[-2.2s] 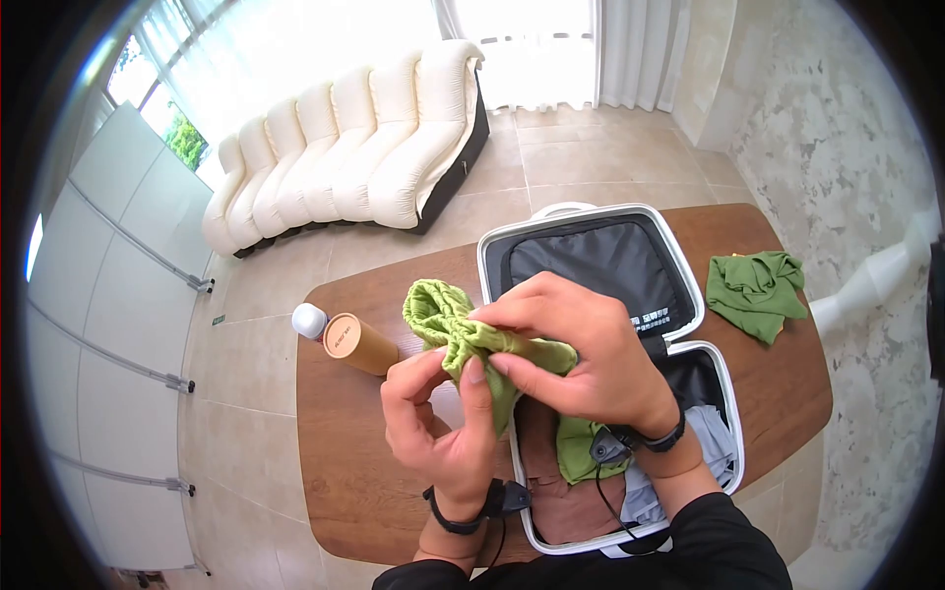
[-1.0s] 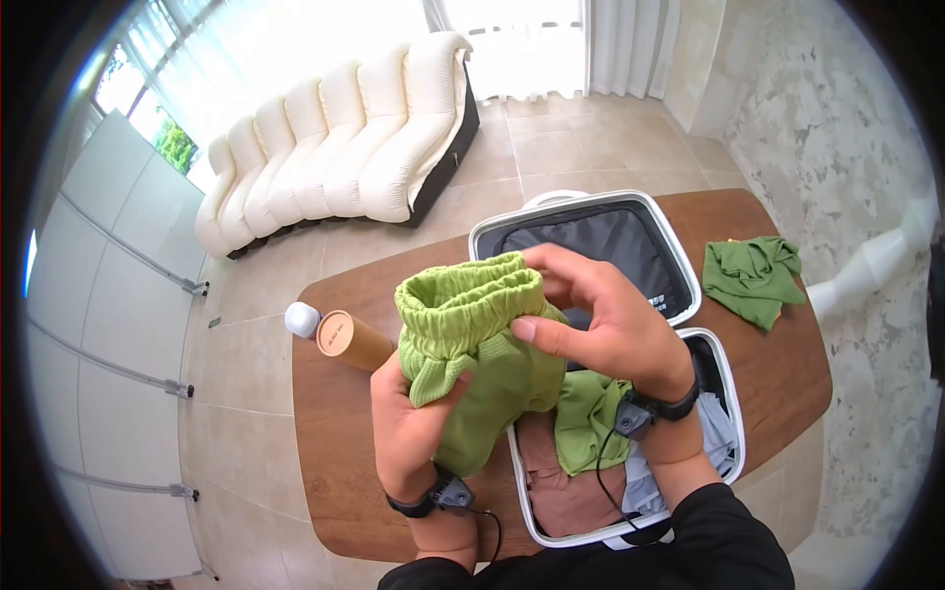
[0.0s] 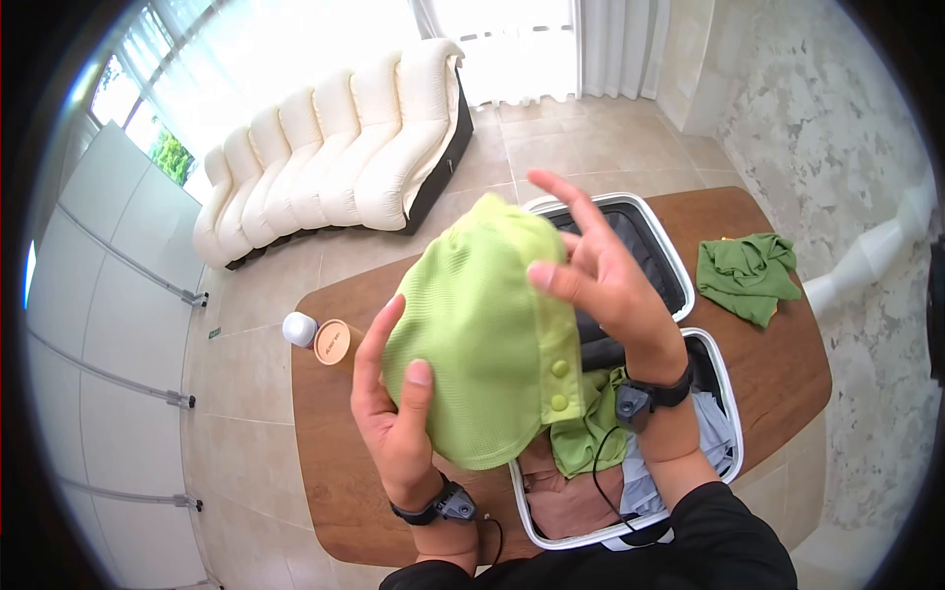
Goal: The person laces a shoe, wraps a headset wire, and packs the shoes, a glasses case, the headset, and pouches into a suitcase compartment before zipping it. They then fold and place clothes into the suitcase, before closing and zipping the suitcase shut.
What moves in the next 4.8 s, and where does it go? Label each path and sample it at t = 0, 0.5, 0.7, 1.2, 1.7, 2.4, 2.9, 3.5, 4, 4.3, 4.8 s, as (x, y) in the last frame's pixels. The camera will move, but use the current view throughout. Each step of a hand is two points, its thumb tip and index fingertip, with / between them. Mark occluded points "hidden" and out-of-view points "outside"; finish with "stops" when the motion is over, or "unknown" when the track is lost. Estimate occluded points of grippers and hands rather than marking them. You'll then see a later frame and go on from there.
light green shorts: (484, 336) (461, 339) (466, 335) (494, 346) (516, 441) (515, 414) (502, 327) (472, 338) (536, 344) (577, 377) (634, 395)
left hand: (427, 363)/(390, 299) (428, 354)/(391, 311) (426, 348)/(399, 309) (427, 362)/(404, 350) (416, 442)/(435, 400) (496, 371)/(412, 293) (536, 392)/(487, 318) (516, 377)/(478, 325) (535, 453)/(476, 337) (479, 411)/(445, 328) (548, 413)/(541, 380)
right hand: (537, 269)/(529, 194) (514, 355)/(484, 269) (526, 331)/(504, 281) (537, 321)/(532, 273) (549, 445)/(499, 404) (527, 443)/(466, 379) (488, 352)/(499, 283) (515, 379)/(493, 307) (578, 377)/(564, 278) (599, 360)/(587, 319) (640, 382)/(648, 360)

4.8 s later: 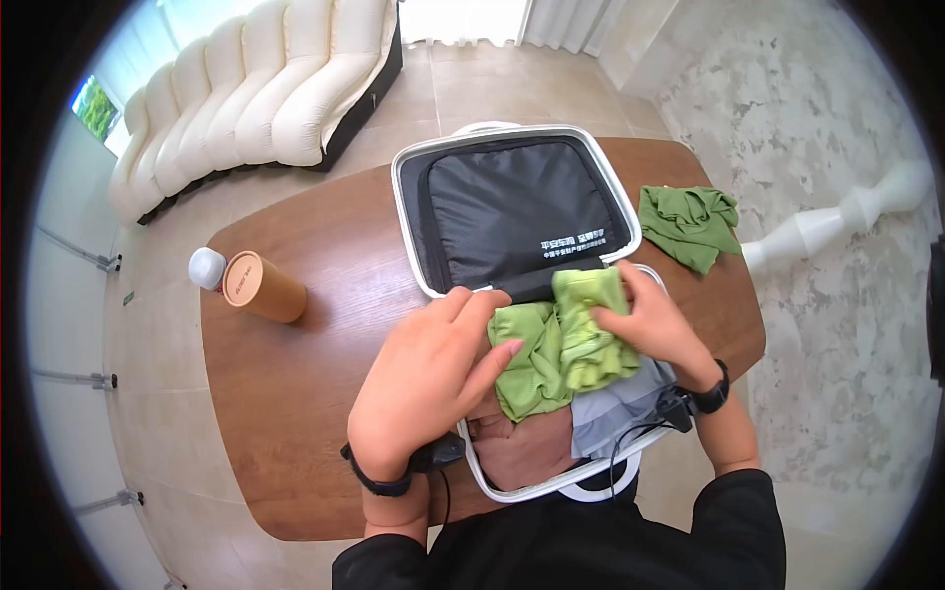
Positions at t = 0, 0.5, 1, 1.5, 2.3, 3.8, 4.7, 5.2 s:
light green shorts: (591, 327) (610, 339) (560, 347) (547, 352) (552, 347) (563, 350) stops
green printed T-shirt: (688, 224) (688, 224) (688, 224) (688, 224) (688, 224) (688, 224) (691, 222) (732, 225)
left hand: (509, 345)/(499, 305) (466, 350)/(429, 342) (453, 362)/(440, 345) (453, 362)/(441, 344) (452, 360)/(438, 345) (486, 362)/(460, 344) (494, 362)/(478, 340) (493, 355)/(473, 340)
right hand: (595, 314)/(600, 292) (607, 320)/(625, 312) (557, 330)/(572, 319) (546, 334)/(559, 320) (564, 327)/(575, 313) (597, 339)/(585, 302) (718, 225)/(725, 231) (777, 191)/(774, 198)

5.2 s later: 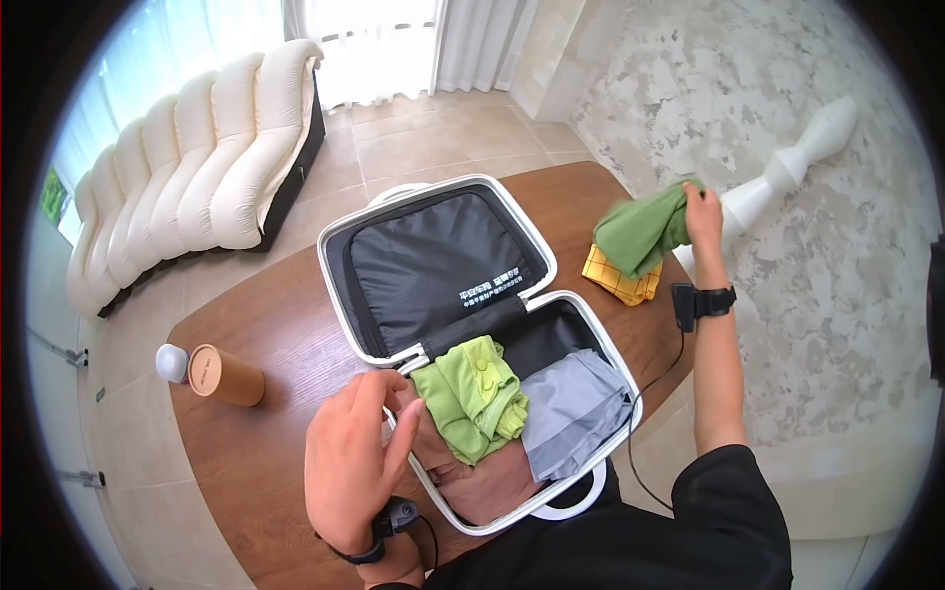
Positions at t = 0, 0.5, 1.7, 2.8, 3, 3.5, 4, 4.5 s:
green printed T-shirt: (645, 229) (537, 184) (397, 354) (401, 300) (412, 297) (420, 298) stops
left hand: (418, 406)/(398, 396) (441, 378)/(349, 290) (321, 398)/(323, 305) (367, 378)/(344, 381) (362, 342)/(331, 316) (375, 325)/(325, 278) (359, 329)/(342, 319) (327, 333)/(315, 327)
right hand: (683, 183)/(683, 191) (658, 84)/(627, 79) (406, 321)/(392, 298) (489, 226)/(488, 220) (505, 235)/(512, 223) (459, 250)/(471, 222) (458, 238)/(452, 221) (474, 219)/(463, 202)

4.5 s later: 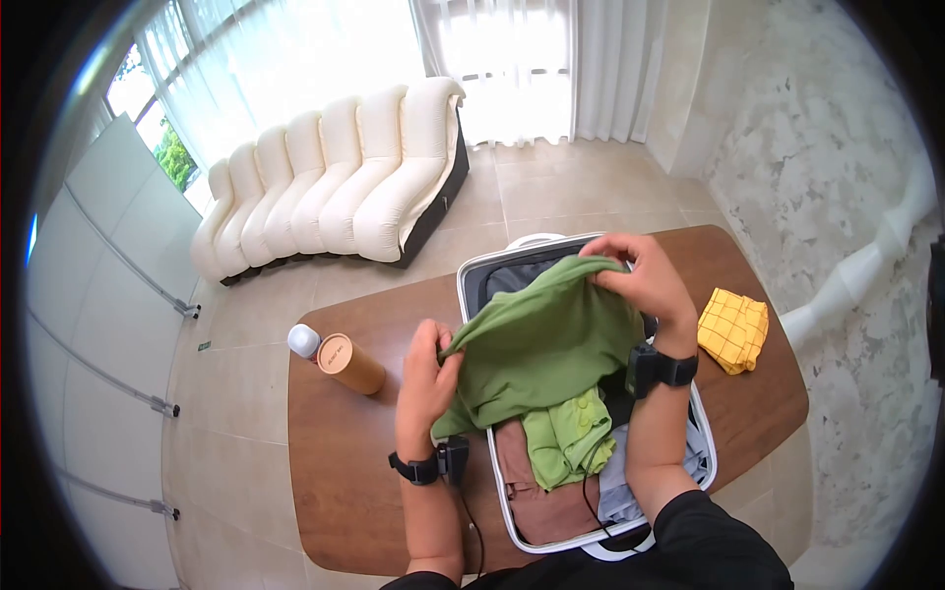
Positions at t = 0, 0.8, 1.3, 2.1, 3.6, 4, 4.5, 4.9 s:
green printed T-shirt: (539, 339) (558, 322) (530, 335) (534, 338) (502, 337) (500, 339) (519, 340) (522, 341)
left hand: (455, 349)/(445, 342) (468, 357)/(474, 336) (487, 394)/(469, 380) (506, 353)/(492, 348) (397, 320)/(394, 325) (397, 324)/(388, 329) (490, 356)/(482, 332) (456, 326)/(452, 319)
right hand: (592, 276)/(585, 260) (643, 305)/(630, 291) (621, 343)/(623, 328) (581, 364)/(572, 344) (549, 325)/(545, 299) (535, 323)/(528, 287) (537, 326)/(522, 289) (547, 342)/(550, 331)

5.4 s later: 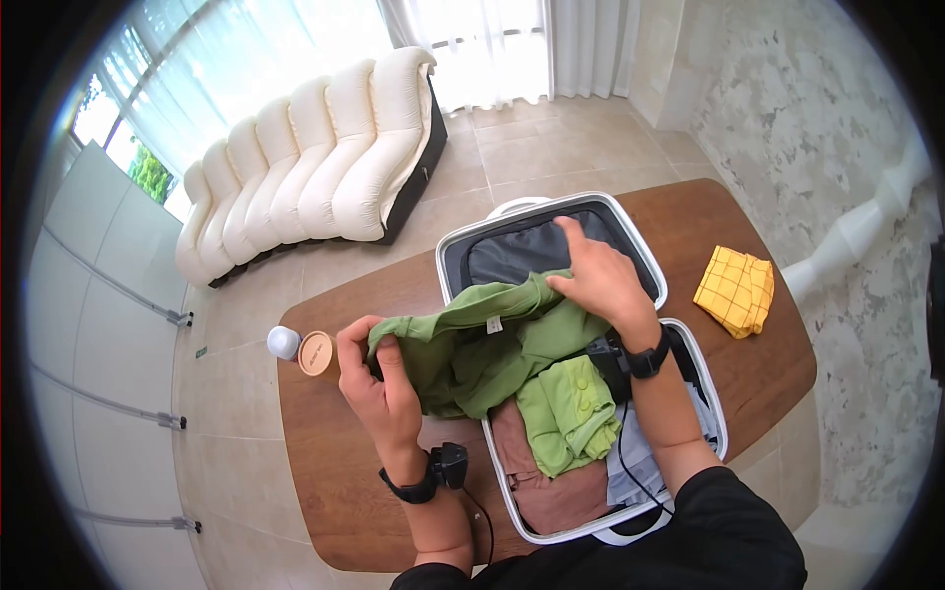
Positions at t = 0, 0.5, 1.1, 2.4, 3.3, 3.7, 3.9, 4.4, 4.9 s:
green printed T-shirt: (487, 339) (482, 342) (473, 327) (433, 195) (457, 206) (473, 304) (463, 313) (485, 272) (468, 127)
left hand: (385, 331)/(384, 326) (378, 345)/(372, 338) (266, 320)/(257, 322) (139, 155)/(152, 186) (208, 147)/(254, 124) (329, 153)/(379, 127) (369, 251)/(388, 144) (381, 277)/(300, 200) (328, 54)/(357, 68)
right hand: (553, 285)/(567, 249) (557, 286)/(557, 267) (596, 166)/(598, 160) outside outside (321, 125)/(347, 123) (360, 207)/(332, 144) (448, 111)/(385, 105) outside

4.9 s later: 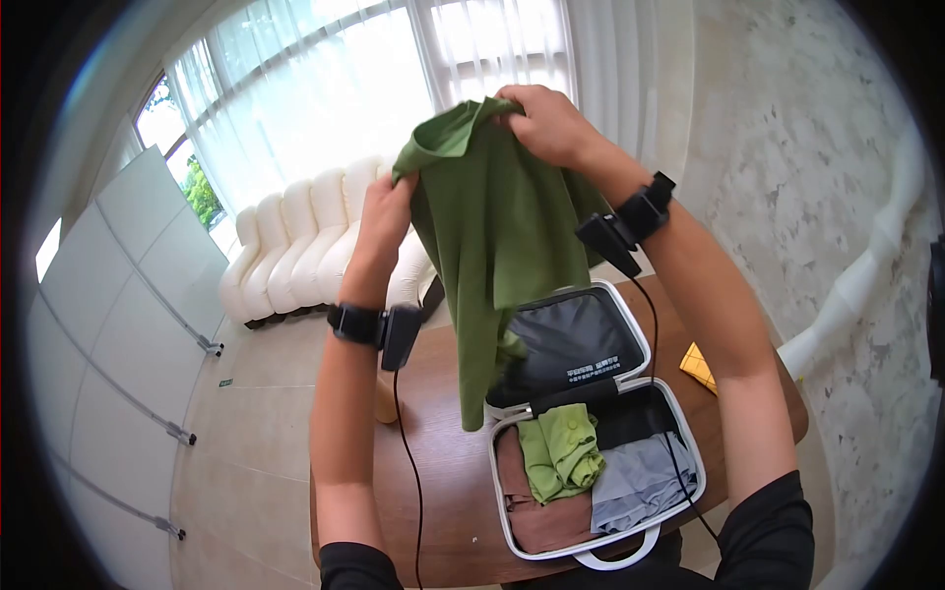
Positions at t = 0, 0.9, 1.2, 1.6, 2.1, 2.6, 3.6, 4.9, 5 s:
green printed T-shirt: (495, 229) (537, 418) (527, 392) (512, 390) (505, 390) (511, 391) (501, 382) (501, 371) (496, 376)
left hand: (413, 169)/(428, 179) (514, 461)/(524, 455) (455, 391)/(475, 391) (464, 409)/(466, 397) (483, 434)/(457, 416) (465, 444)/(449, 420) (471, 369)/(481, 350) (461, 384)/(458, 363) (455, 379)/(449, 361)
right hand: (496, 125)/(487, 120) (602, 394)/(577, 390) (528, 330)/(508, 321) (539, 368)/(547, 343) (550, 408)/(551, 379) (584, 372)/(574, 364) (532, 412)/(511, 337) (536, 381)/(515, 361) (541, 394)/(515, 370)

